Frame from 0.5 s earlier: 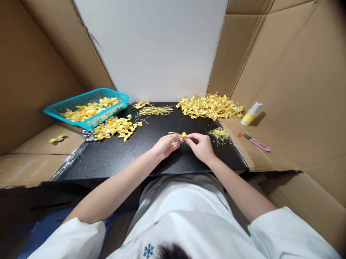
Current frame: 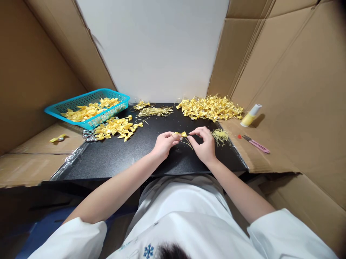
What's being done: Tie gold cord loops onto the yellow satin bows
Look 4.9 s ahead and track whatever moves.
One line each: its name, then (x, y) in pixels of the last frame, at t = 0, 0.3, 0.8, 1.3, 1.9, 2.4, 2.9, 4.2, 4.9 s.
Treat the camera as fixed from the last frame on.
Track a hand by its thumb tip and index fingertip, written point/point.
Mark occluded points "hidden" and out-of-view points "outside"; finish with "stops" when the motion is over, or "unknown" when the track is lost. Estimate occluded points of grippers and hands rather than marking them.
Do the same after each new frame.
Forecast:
gold cord: (185, 142) (184, 139) (185, 139) (194, 131) (198, 127) (198, 127) (180, 131) stops
right hand: (188, 137)/(187, 138) (186, 137)/(185, 136) (189, 134)/(187, 136) (215, 116)/(214, 119) (248, 95)/(242, 98) (250, 91)/(246, 94) (188, 136)/(186, 135) (187, 143)/(187, 146) (187, 143)/(187, 146)

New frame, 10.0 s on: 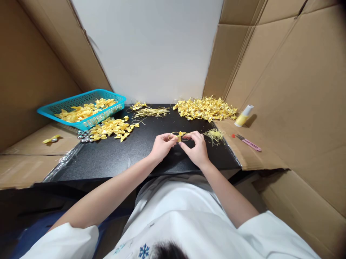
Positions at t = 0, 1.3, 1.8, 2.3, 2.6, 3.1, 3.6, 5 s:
gold cord: (177, 132) (183, 143) (194, 134) (195, 130) (185, 127) (180, 122) (175, 117) (179, 132)
left hand: (181, 138)/(177, 142) (179, 142)/(176, 146) (179, 143)/(175, 147) (178, 143)/(176, 147) (176, 139)/(175, 141) (176, 136)/(173, 136) (178, 108)/(176, 119) (181, 124)/(181, 126)
right hand: (181, 142)/(182, 141) (194, 135)/(192, 137) (217, 115)/(218, 119) (226, 102)/(228, 104) (208, 92)/(210, 94) (192, 87)/(194, 89) (182, 87)/(184, 89) (172, 115)/(173, 116)

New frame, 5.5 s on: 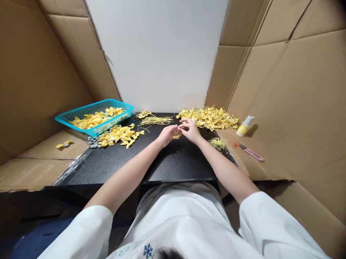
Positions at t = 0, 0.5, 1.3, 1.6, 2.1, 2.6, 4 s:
left hand: (178, 125)/(179, 129) (180, 133)/(182, 136) (179, 132)/(181, 134) (178, 134)/(182, 131) (178, 133)/(182, 129) (175, 132)/(177, 133) (181, 130)/(178, 132)
right hand: (179, 128)/(177, 129) (177, 130)/(175, 127) (180, 130)/(181, 131) (182, 129)/(184, 128) (181, 129)/(184, 129) (183, 129)/(186, 130) (181, 128)/(183, 128)

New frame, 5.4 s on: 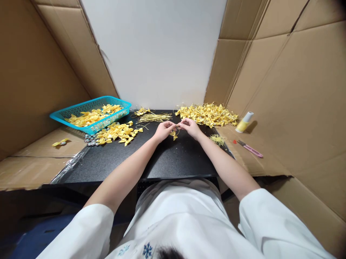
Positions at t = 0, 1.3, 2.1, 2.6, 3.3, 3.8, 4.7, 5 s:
gold cord: (177, 129) (175, 133) (176, 134) (177, 136) (179, 128) (181, 127) (176, 142) (175, 143)
left hand: (179, 125)/(175, 128) (171, 135)/(171, 136) (176, 134)/(175, 135) (178, 132)/(176, 132) (175, 134)/(175, 131) (175, 136)/(175, 133) (174, 137)/(174, 133) (173, 134)/(173, 132)
right hand: (178, 125)/(181, 125) (177, 127)/(179, 128) (178, 126)/(180, 126) (177, 126)/(179, 126) (182, 121)/(184, 122) (188, 118)/(189, 119) (175, 137)/(176, 137) (175, 137)/(176, 137)

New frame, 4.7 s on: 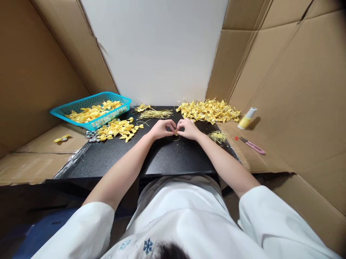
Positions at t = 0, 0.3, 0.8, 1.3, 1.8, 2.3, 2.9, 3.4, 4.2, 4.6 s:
gold cord: (177, 139) (176, 139) (176, 139) (177, 139) (177, 138) (177, 136) (177, 127) (175, 135) (171, 138) (171, 138)
right hand: (175, 133)/(177, 134) (175, 133)/(177, 133) (175, 132)/(176, 133) (175, 132)/(176, 132) (176, 128)/(178, 130) (178, 126)/(180, 128) (180, 124)/(183, 126) (176, 125)/(179, 127) (172, 131)/(173, 128) (169, 131)/(172, 130)

